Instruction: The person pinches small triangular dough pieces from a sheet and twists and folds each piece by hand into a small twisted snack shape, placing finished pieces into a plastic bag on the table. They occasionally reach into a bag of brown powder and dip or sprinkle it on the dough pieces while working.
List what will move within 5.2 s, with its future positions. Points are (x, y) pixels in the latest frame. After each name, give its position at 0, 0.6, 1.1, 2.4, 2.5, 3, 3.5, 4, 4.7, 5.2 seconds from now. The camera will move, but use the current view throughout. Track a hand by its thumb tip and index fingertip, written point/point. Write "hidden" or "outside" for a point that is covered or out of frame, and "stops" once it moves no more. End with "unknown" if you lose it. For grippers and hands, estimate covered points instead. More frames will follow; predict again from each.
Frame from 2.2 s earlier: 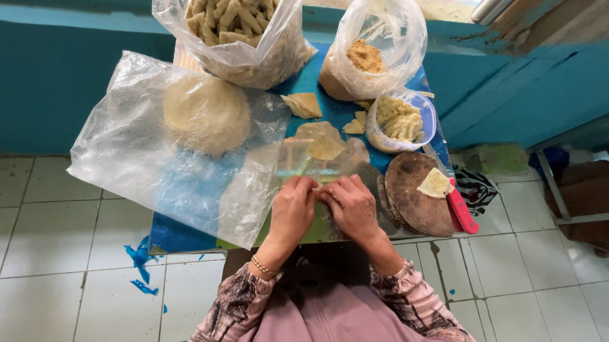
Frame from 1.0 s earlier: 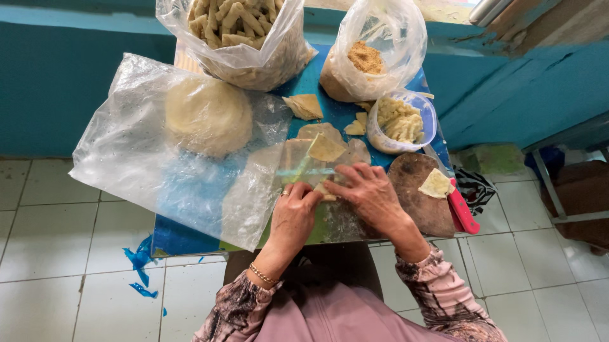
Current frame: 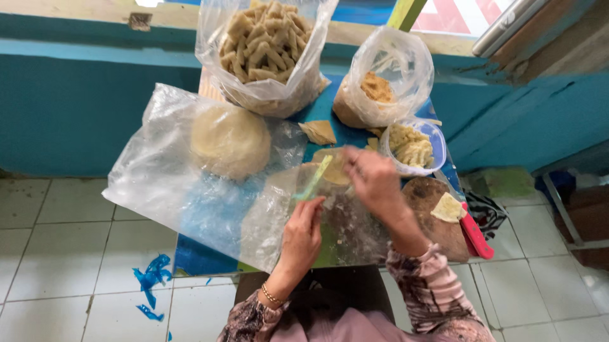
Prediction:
single thin dough wrapper: (334, 168) (334, 173) (368, 169) (343, 211) stops
left hand: (319, 211)/(323, 198) (326, 217)/(328, 208) (323, 212)/(325, 206) (326, 234)/(331, 223) stops
right hand: (345, 166)/(344, 158) (330, 181)/(338, 173) (377, 162)/(376, 159) (406, 169)/(415, 162) (403, 169)/(411, 161) (392, 173)/(401, 160) (358, 212)/(341, 194) (367, 204)/(347, 190) (408, 183)/(406, 164) (382, 91)/(381, 91)

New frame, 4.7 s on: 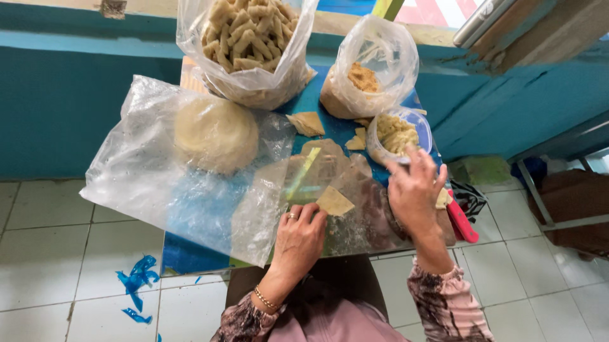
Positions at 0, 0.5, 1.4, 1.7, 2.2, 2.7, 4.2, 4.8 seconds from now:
small white plastic spoon: hidden hidden (368, 128) (341, 197) (344, 203) (383, 124) (370, 85) (370, 85)
left hand: (323, 224)/(323, 216) (322, 227)/(324, 215) (321, 221)/(321, 213) (324, 210)/(327, 202) (320, 212)/(327, 202) (323, 212)/(328, 196) (324, 214)/(327, 204) (322, 194)/(321, 191)
right hand: (396, 172)/(394, 154) (368, 82)/(367, 82) (389, 121)/(384, 125) (363, 186)/(361, 184) (361, 201)/(356, 197) (405, 122)/(400, 125) (340, 219)/(340, 201) (335, 200)/(335, 195)

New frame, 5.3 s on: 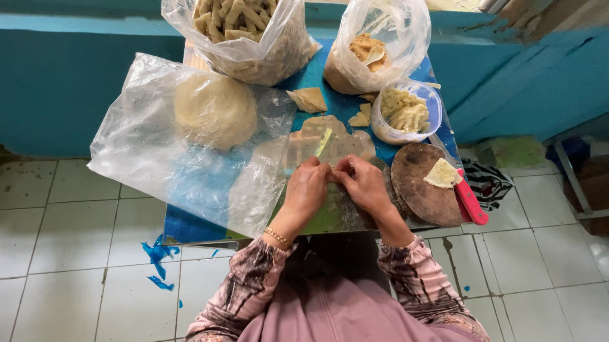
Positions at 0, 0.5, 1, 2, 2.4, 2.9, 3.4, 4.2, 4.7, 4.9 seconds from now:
stack of dough wrappers: (308, 100) (308, 100) (308, 100) (308, 100) (306, 95) (301, 148) (308, 176) (313, 179) (307, 181) (308, 180)
left hand: (325, 176)/(326, 177) (329, 175)/(327, 175) (324, 170)/(326, 165) (314, 190)/(316, 180) (315, 191)/(317, 182) (293, 165)/(308, 158) (313, 184)/(317, 174) (320, 185)/(316, 177) stops
right hand: (337, 175)/(340, 171) (337, 170)/(338, 167) (341, 170)/(338, 164) (326, 32)/(328, 21) (310, 98)/(311, 91) (313, 178)/(312, 160) (323, 190)/(325, 178) (337, 180)/(334, 172) (330, 194)/(328, 177) (335, 187)/(328, 180)

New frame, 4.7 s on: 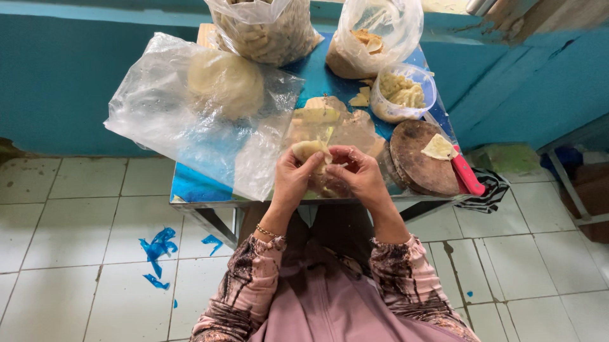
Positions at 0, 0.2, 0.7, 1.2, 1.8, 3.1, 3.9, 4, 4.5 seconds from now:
stack of dough wrappers: (310, 151) (311, 150) (316, 152) (319, 153) (303, 145) (311, 145) (297, 148) (297, 148) (305, 150)
thin square dough wrapper: hidden hidden hidden hidden hidden (336, 133) (320, 120) stops
left hand: (319, 154)/(318, 149) (321, 155)/(320, 148) (324, 159)/(324, 151) (326, 161)/(329, 154) (305, 147)/(306, 140) (308, 145)/(315, 139) (288, 146)/(295, 142) (287, 147)/(295, 143) (304, 144)/(311, 142)
right hand: (332, 168)/(330, 152) (337, 160)/(330, 154) (334, 163)/(334, 157) (337, 162)/(337, 158) (363, 107)/(359, 103) (348, 136)/(343, 130) (358, 117)/(354, 113) (344, 139)/(336, 130) (342, 143)/(338, 132)

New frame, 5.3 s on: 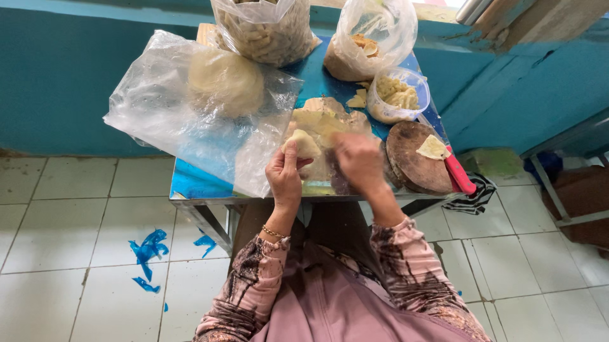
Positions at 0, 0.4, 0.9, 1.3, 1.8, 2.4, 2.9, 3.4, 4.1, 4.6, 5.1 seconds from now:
stack of dough wrappers: (302, 145) (307, 143) (314, 145) (320, 145) (326, 147) (327, 154) (331, 153) (315, 149) (307, 162) (342, 178) (336, 173)
thin square dough wrapper: hidden hidden hidden hidden hidden hidden hidden (350, 146) (337, 140) (338, 133) (338, 133)
left hand: (291, 144)/(301, 140) (302, 147)/(310, 143) (316, 150)/(323, 145) (320, 155)/(324, 147) (323, 158)/(326, 153) (325, 158)/(328, 158) (326, 160)/(328, 160) (299, 152)/(301, 151) (302, 171)/(304, 167) (336, 184)/(333, 177) (333, 180)/(327, 161)
right hand: (340, 144)/(340, 135) (338, 153)/(337, 140) (329, 151)/(327, 143) (335, 150)/(335, 146) (335, 153)/(335, 150) (335, 156)/(335, 152) (342, 153)/(340, 151) (373, 143)/(369, 141) (336, 172)/(339, 153) (351, 179)/(355, 176) (349, 172)/(349, 166)

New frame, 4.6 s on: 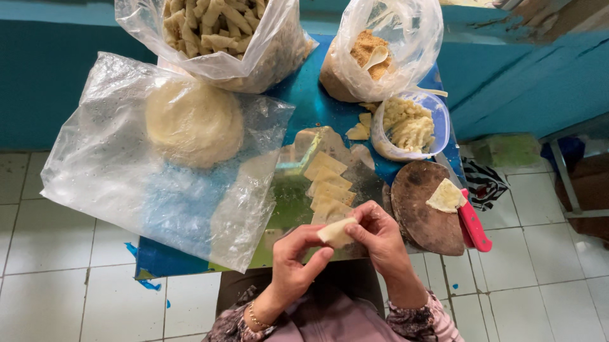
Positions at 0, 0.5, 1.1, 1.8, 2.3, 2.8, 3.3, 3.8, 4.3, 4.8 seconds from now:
stack of dough wrappers: (337, 232) (330, 228) (332, 223) (336, 212) (337, 226) stops
left hand: (329, 247)/(326, 239) (326, 238)/(319, 218) (323, 228)/(319, 216) (322, 227)/(324, 220) (326, 227)/(321, 225) (324, 224)/(320, 222) (327, 224)/(319, 223) (325, 224)/(319, 224) (324, 226)/(319, 224) (318, 232)/(318, 227)
right hand: (349, 229)/(353, 224) (346, 225)/(346, 218) (347, 223)/(348, 211) (358, 217)/(352, 208) (358, 221)/(358, 207) (411, 155)/(412, 145) (408, 162)/(414, 151) (404, 160)/(417, 146) (402, 157)/(411, 141) (388, 180)/(376, 167)

